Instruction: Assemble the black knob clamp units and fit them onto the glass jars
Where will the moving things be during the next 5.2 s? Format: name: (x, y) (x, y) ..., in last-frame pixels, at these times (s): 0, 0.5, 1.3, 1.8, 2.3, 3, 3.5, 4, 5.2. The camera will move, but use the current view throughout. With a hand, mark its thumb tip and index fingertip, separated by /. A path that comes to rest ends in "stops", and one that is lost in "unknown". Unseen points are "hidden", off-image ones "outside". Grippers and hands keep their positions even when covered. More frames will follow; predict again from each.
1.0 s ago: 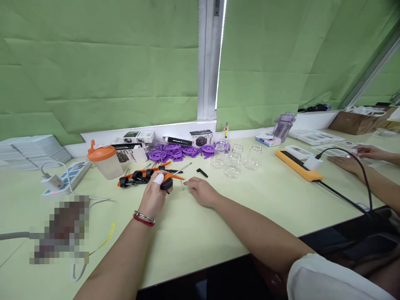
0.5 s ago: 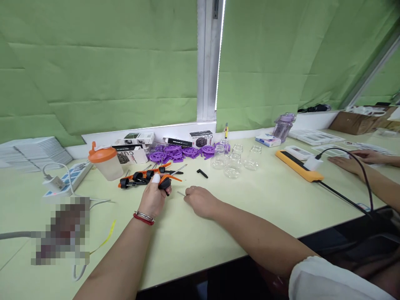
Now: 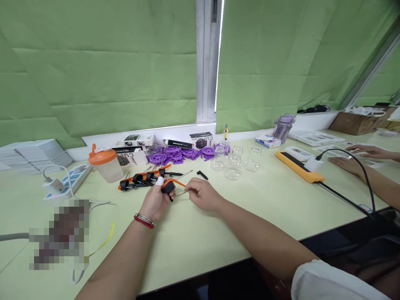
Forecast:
black knob clamp unit with orange lever: (168, 187) (192, 202) (191, 200) (190, 199) (188, 200) (173, 188) (179, 187) (177, 195) (170, 191)
thin metal pin: (182, 193) (197, 186) hidden hidden hidden hidden hidden hidden hidden
left hand: (164, 176)/(171, 180) (190, 187)/(195, 196) (191, 187)/(193, 195) (188, 186)/(193, 194) (187, 187)/(193, 195) (168, 181)/(175, 182) (172, 179)/(179, 180) (184, 185)/(181, 188) (176, 183)/(175, 183)
right hand: (191, 192)/(185, 192) (195, 174)/(197, 172) (187, 184)/(189, 185) (187, 190)/(185, 194) (184, 192)/(184, 197) (183, 197)/(179, 183) (182, 195)/(183, 195) (185, 197)/(184, 201) (203, 181)/(200, 179)

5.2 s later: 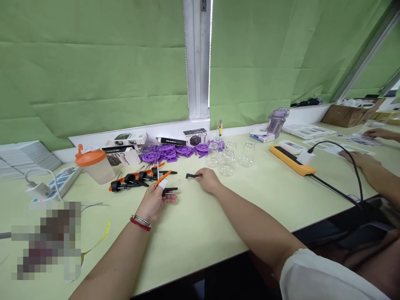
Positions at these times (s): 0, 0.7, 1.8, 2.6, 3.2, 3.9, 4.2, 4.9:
black knob clamp unit with orange lever: (162, 190) (162, 190) (160, 188) (159, 187) (159, 175) (157, 176) (158, 177) (160, 189)
small black plastic lever: (192, 176) (182, 188) (181, 189) (179, 189) (169, 193) (170, 190) (173, 187) (179, 187)
left hand: (169, 182)/(167, 182) (168, 181)/(166, 181) (171, 192)/(164, 185) (172, 192)/(164, 185) (158, 177)/(158, 168) (161, 180)/(158, 169) (163, 184)/(158, 169) (167, 189)/(167, 184)
right hand: (197, 178)/(194, 177) (188, 189)/(183, 188) (187, 190)/(183, 189) (186, 191)/(183, 191) (172, 202)/(173, 202) (174, 196)/(175, 199) (177, 193)/(176, 195) (184, 186)/(184, 192)

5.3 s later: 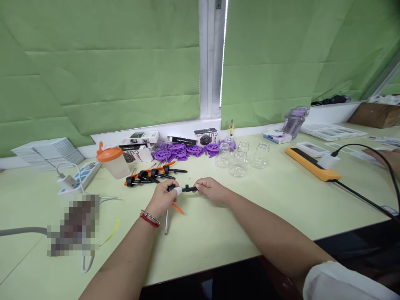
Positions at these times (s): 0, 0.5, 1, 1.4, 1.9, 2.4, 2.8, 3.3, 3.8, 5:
black knob clamp unit with orange lever: (172, 189) (172, 190) (174, 190) (175, 195) (178, 193) (178, 195) (175, 189) (176, 185) (178, 182) (184, 188)
small black plastic lever: (191, 189) (189, 191) (188, 191) (187, 194) (186, 194) (185, 197) (188, 193) (190, 191) (191, 190) (190, 194)
left hand: (181, 189)/(179, 189) (182, 189)/(179, 190) (185, 195)/(176, 182) (187, 197)/(172, 185) (191, 202)/(177, 182) (188, 204)/(176, 185) (178, 191)/(175, 186) (180, 187)/(178, 181) (195, 196)/(181, 180) (198, 201)/(182, 177)
right hand: (195, 186)/(194, 193) (194, 189)/(193, 196) (193, 189)/(192, 196) (191, 192)/(193, 199) (189, 194)/(191, 201) (186, 200)/(189, 206) (188, 195)/(191, 198) (190, 191)/(192, 195) (190, 191)/(191, 194) (187, 194)/(190, 198)

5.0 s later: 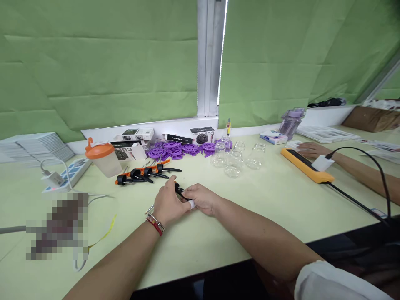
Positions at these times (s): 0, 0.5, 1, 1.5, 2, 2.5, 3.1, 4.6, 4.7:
black knob clamp unit with orange lever: (177, 188) (172, 193) (174, 199) (174, 199) (174, 198) (177, 196) stops
left hand: (191, 201)/(175, 176) (169, 182)/(174, 180) (170, 183)/(178, 186) (170, 180)/(179, 186) (171, 180)/(180, 189) (176, 177)/(184, 187) (180, 175)/(184, 187) stops
right hand: (179, 194)/(183, 198) (189, 181)/(187, 177) (184, 179)/(183, 178) (184, 180)/(184, 181) (176, 186)/(175, 185) (179, 184)/(180, 185) (181, 188)/(182, 184) (181, 196)/(186, 185) (181, 196)/(185, 185)

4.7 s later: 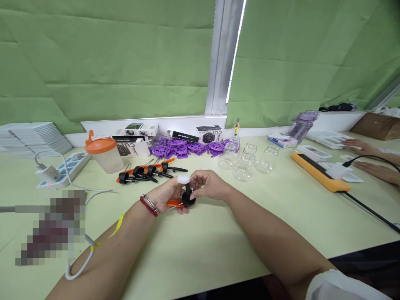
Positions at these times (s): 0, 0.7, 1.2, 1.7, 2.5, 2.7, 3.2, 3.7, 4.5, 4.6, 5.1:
black knob clamp unit with orange lever: (188, 198) (188, 198) (188, 198) (188, 198) (188, 198) (188, 199) (189, 195) (183, 171) (176, 178) (176, 178) (193, 163)
left hand: (190, 178)/(195, 192) (190, 177)/(196, 189) (189, 177)/(196, 189) (189, 176)/(197, 189) (188, 176)/(193, 192) (188, 177)/(193, 192) (183, 170)/(195, 191) unknown
right hand: (191, 201)/(194, 188) (190, 199)/(196, 189) (190, 198)/(196, 188) (191, 198)/(197, 189) (189, 198)/(190, 191) (189, 197)/(189, 191) (188, 192)/(189, 184) (188, 171)/(189, 184) (191, 183)/(188, 183) (191, 183)/(188, 183) (202, 170)/(199, 170)

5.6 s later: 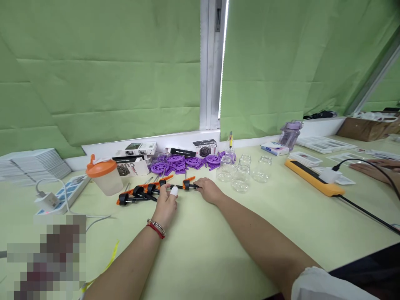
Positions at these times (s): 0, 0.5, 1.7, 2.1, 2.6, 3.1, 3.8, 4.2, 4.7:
black knob clamp unit with orange lever: (187, 184) (188, 183) (185, 184) (185, 184) (185, 184) (185, 183) (180, 183) (166, 188) (162, 187)
clear glass jar: (241, 178) (241, 178) (241, 178) (241, 178) (237, 178) (222, 183) (222, 180) (218, 183) (214, 177)
left hand: (177, 189)/(172, 185) (177, 190)/(172, 186) (182, 196)/(176, 187) (179, 198)/(173, 187) (178, 196)/(174, 184) (183, 190)/(188, 176) (185, 190)/(183, 177) (175, 195)/(168, 183) (169, 192)/(165, 180)
right hand: (197, 189)/(193, 188) (200, 185)/(194, 183) (207, 180)/(205, 165) (230, 188)/(251, 173) (230, 188)/(243, 176) (220, 194)/(225, 175) (222, 193)/(226, 174) (219, 197)/(224, 176) (217, 187)/(218, 169)

